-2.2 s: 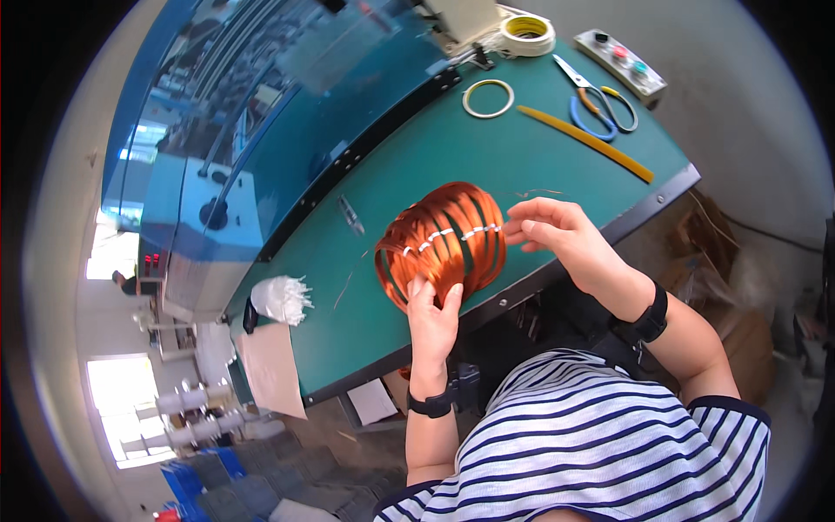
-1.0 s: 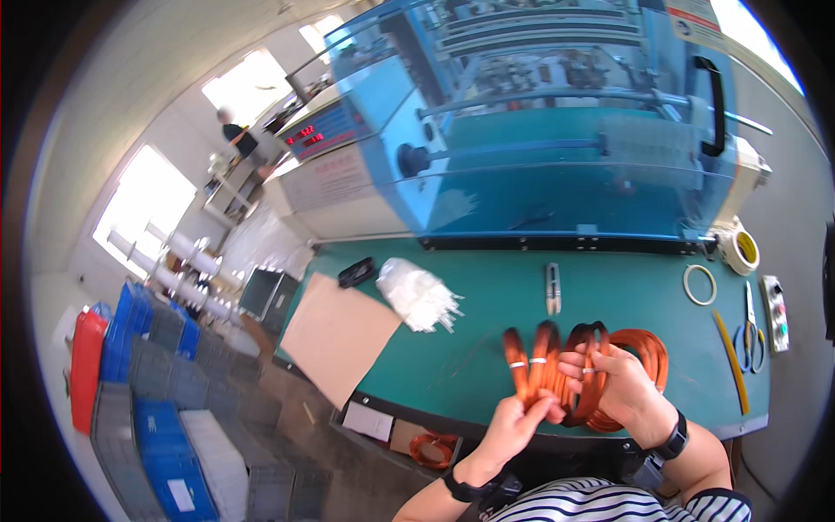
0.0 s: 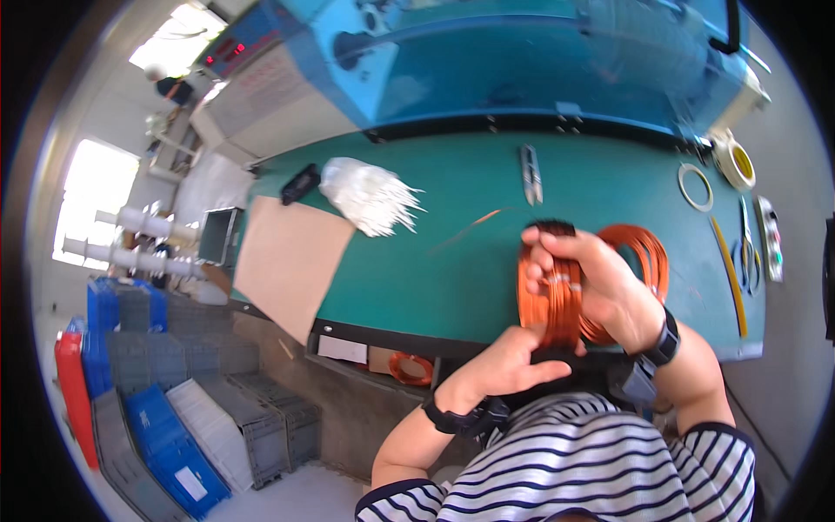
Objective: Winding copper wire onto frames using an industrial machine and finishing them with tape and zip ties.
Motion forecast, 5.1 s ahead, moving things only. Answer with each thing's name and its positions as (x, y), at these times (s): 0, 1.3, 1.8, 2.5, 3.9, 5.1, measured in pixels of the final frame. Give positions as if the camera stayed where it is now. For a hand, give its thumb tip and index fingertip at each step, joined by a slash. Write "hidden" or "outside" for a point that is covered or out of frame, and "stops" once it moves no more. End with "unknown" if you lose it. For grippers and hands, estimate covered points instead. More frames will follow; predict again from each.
copper wire coil bundle: (549, 287) (575, 299) (563, 297) (561, 260) (517, 254) (501, 257)
left hand: (568, 366)/(576, 344) (553, 261)/(563, 262) (556, 268)/(554, 249) (572, 331)/(568, 305) (510, 277)/(510, 265) (547, 297)/(556, 312)
right hand: (548, 236)/(531, 239) (612, 262)/(597, 247) (576, 263)/(583, 241) (605, 215)/(579, 223) (562, 225)/(547, 217) (539, 213)/(534, 198)

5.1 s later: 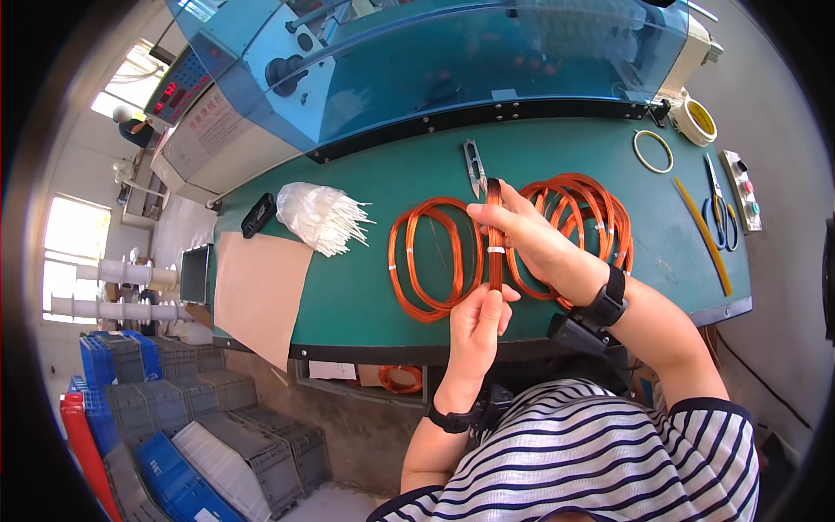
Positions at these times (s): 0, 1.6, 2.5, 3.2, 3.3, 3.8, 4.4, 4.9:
copper wire coil bundle: (574, 235) (574, 235) (574, 235) (583, 256) (588, 250) (583, 245) (591, 273) (576, 286)
left hand: (500, 291)/(514, 305) (508, 291)/(517, 298) (454, 293)/(480, 287) (592, 308)/(589, 292) (599, 304)/(591, 288) (579, 289)/(573, 282) (609, 362)/(611, 324) (545, 261)/(548, 240)
right hand: (474, 206)/(474, 190) (503, 188)/(497, 196) (522, 205)/(520, 192) (630, 247)/(625, 248) (631, 233)/(615, 232) (600, 226)/(577, 217) (573, 211)/(551, 215) (586, 269)/(558, 286)

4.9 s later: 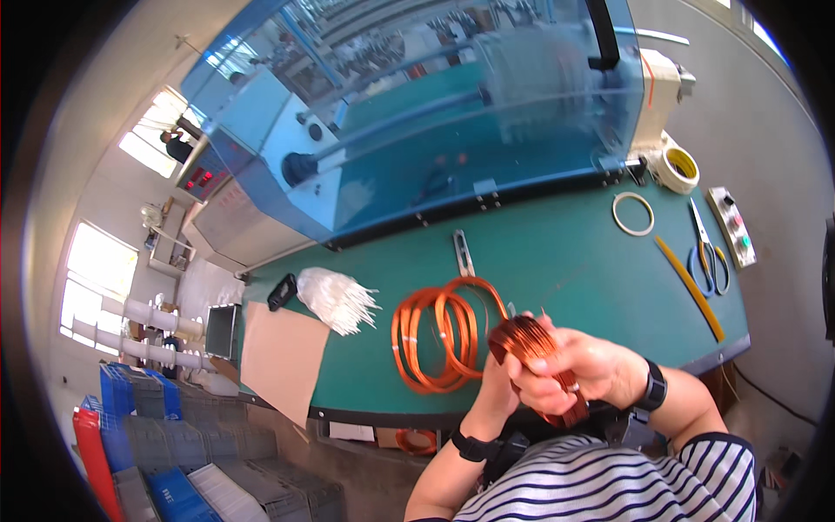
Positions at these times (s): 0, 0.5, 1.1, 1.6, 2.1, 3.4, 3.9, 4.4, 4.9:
copper wire coil bundle: (538, 368) (553, 356) (542, 352) (552, 335) (529, 347) (534, 339) (527, 343) (530, 346) (538, 340)
left hand: (523, 342)/(528, 322) (525, 339)/(536, 330) (530, 335)/(526, 322) (579, 389)/(566, 353) (546, 388)/(545, 367) (548, 353)/(557, 362) (538, 362)/(549, 376) (538, 359)/(549, 382) (600, 380)/(594, 363)
right hand: (535, 359)/(512, 373) (567, 321)/(561, 307) (545, 320)/(543, 311) (566, 284)/(567, 287) (547, 274)/(513, 297) (614, 278)/(617, 261) (544, 259)/(534, 262) (521, 287)/(522, 279) (625, 269)/(616, 264)

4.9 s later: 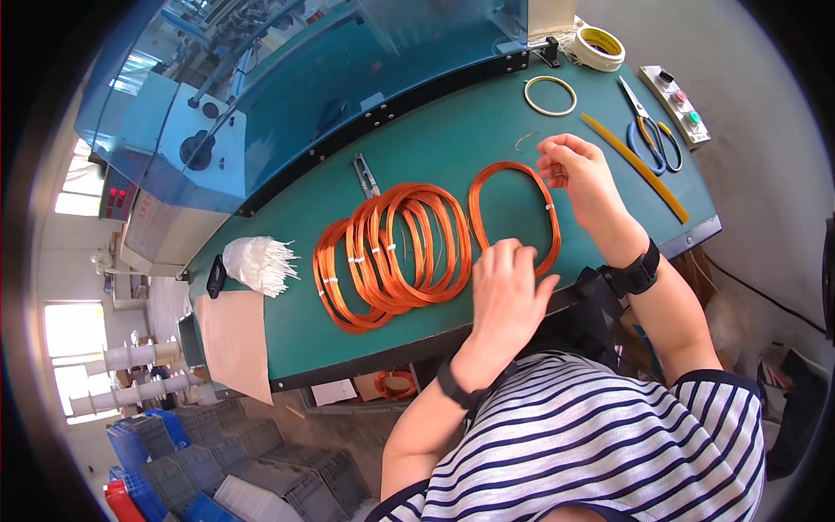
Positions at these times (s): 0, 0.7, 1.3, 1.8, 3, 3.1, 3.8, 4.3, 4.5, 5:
copper wire coil bundle: (444, 239) (422, 241) (422, 240) (416, 237) (416, 245) (425, 243) (441, 251) stops
blue transparent machine cover: (294, 78) (294, 78) (294, 78) (294, 78) (294, 78) (294, 78) (279, 8) outside outside (107, 148)
left hand: (547, 277)/(533, 259) (468, 275)/(490, 289) (473, 258)/(493, 286) (423, 247)/(467, 259) (424, 246)/(414, 263) (431, 253)/(417, 271) outside unknown
right hand: (546, 149)/(536, 147) (465, 167)/(462, 175) (450, 190)/(458, 167) (436, 148)/(430, 165) (414, 176)/(412, 178) (417, 177)/(413, 171) (664, 122)/(679, 106) (669, 130)/(676, 117) (643, 142)/(648, 133) (614, 146)/(611, 126)

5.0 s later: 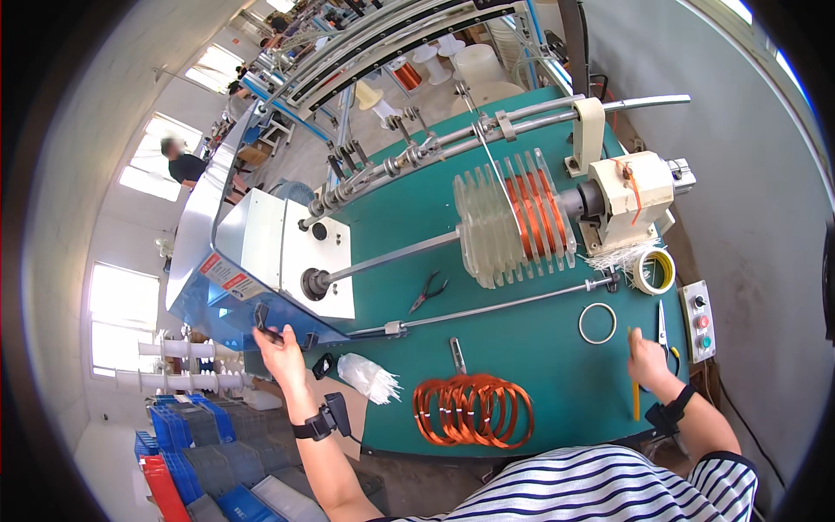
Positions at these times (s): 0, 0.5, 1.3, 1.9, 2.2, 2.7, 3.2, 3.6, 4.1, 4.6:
flat yellow stick: (635, 378) (554, 252) (555, 231) (566, 70) (529, 50) (747, 215) (763, 233) (454, 69) (442, 50) (465, 43)
blue transparent machine cover: (228, 274) (233, 276) (233, 276) (233, 276) (233, 276) (233, 276) (233, 276) (233, 276) (233, 276) (251, 269)
left hand: (284, 327)/(258, 322) (494, 159)/(487, 172) (481, 119)/(479, 124) (458, 77)/(457, 79) (463, 64)/(443, 67) (400, 188)/(389, 167) (296, 301)/(288, 273) (261, 346)/(242, 336) (289, 356)/(271, 357) (307, 362)/(297, 340)
right hand: (634, 356)/(637, 342) (557, 225)/(559, 241) (568, 209)/(569, 223) (627, 55)/(612, 61) (582, 34)/(572, 43) (808, 224)/(797, 219) unknown

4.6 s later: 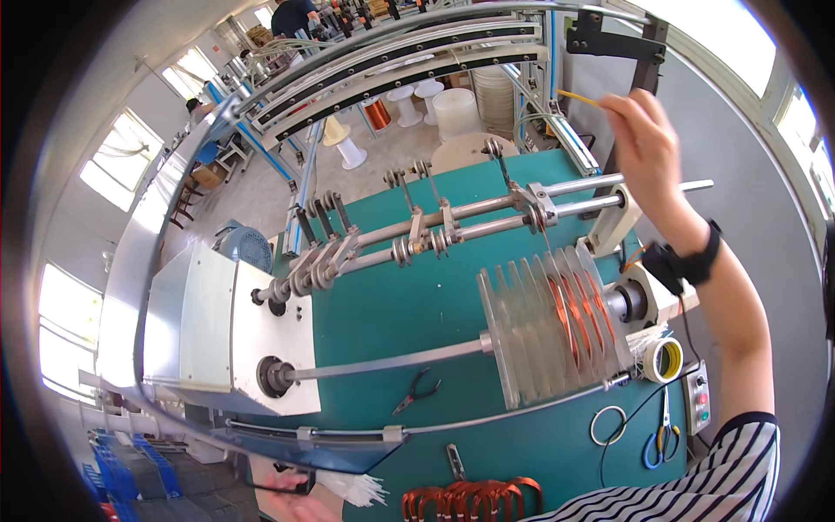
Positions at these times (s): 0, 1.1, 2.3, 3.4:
copper wire coil bundle: (437, 505) (437, 505) (433, 503) outside
copper wire coil bundle: (501, 500) (501, 500) (479, 491) outside
flat yellow stick: (582, 99) (717, 444) outside outside
blue transparent machine cover: (196, 398) (392, 376) (431, 430) (431, 430)
left hand: (292, 508)/(269, 472) (647, 477)/(623, 423) (424, 507)/(405, 491) outside
right hand: (614, 112)/(610, 104) (697, 404)/(699, 388) (457, 490)/(455, 486) outside

